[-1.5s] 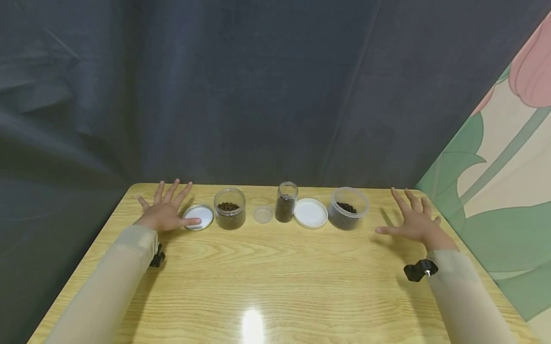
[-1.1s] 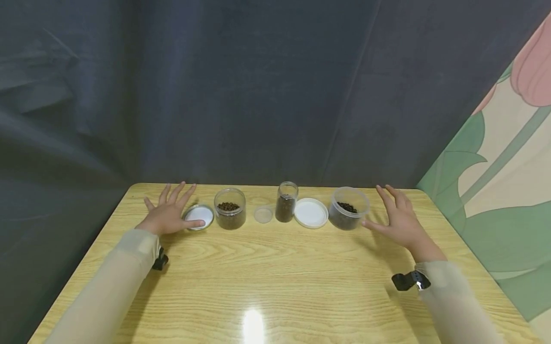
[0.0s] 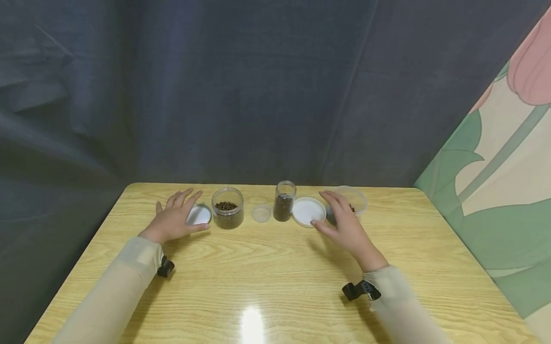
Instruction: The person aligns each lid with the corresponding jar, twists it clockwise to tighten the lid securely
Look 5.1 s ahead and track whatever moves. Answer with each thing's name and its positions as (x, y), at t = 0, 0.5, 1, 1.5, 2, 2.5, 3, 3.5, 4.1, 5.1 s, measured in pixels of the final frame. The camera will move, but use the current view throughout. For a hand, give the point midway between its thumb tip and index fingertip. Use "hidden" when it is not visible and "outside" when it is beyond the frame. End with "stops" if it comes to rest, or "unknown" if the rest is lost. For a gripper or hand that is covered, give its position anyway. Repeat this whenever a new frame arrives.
wide clear jar of coffee beans: (227, 208) (227, 208) (227, 208) (227, 208) (227, 208) (227, 208) (227, 208) (227, 207) (228, 209) (232, 221)
right hand: (323, 208) (298, 215) (276, 218) (260, 218) (253, 215) (247, 210) (242, 208) (237, 206) (238, 208) (243, 220)

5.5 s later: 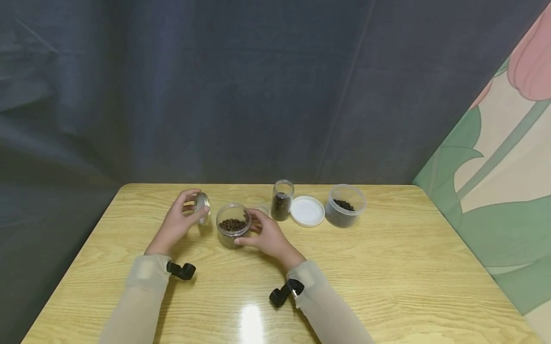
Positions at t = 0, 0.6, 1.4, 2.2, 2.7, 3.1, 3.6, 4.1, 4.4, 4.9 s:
gold metal lid with white underside: (202, 208) (205, 205) (216, 207) (224, 211) (231, 216) (234, 220) (237, 223) stops
wide clear jar of coffee beans: (233, 226) (236, 230) (239, 235) (239, 236) stops
left hand: (210, 198) (208, 196) (219, 203) (226, 210) (232, 217) (235, 221) (238, 224) stops
right hand: (245, 226) (250, 230) (252, 234) stops

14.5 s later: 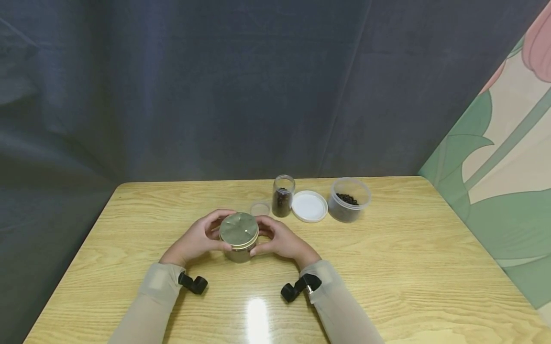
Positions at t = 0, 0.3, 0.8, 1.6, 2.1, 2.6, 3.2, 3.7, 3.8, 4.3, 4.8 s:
gold metal lid with white underside: (238, 229) (239, 230) (239, 230) (239, 230) (237, 230) (236, 228) (231, 222) (228, 216) (227, 215) (223, 208) (219, 201)
wide clear jar of coffee beans: (240, 244) (240, 245) (240, 245) (239, 244) (238, 244) (237, 242) (233, 237) (229, 232) (228, 231) (225, 222) (221, 216)
left hand: (243, 229) (241, 230) (242, 230) (241, 228) (236, 232) (236, 233) (231, 228) (226, 222) (225, 221) (220, 213) (215, 207)
right hand: (255, 237) (255, 240) (254, 238) (254, 240) (254, 240) (252, 239) (247, 233) (243, 227) (242, 225) (237, 217) (232, 211)

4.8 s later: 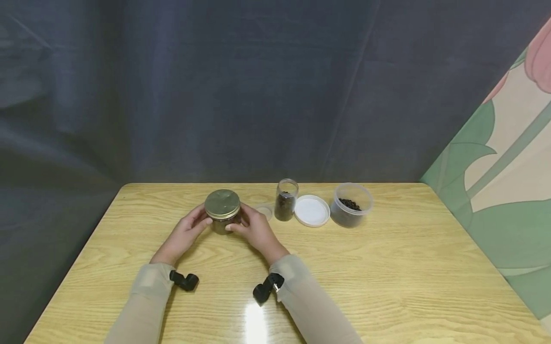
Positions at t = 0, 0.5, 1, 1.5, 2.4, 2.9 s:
left hand: (218, 209) (215, 207) (215, 207) (215, 207) (208, 202) (213, 196)
right hand: (235, 213) (234, 210) (235, 210) (240, 209) (268, 193) (284, 184)

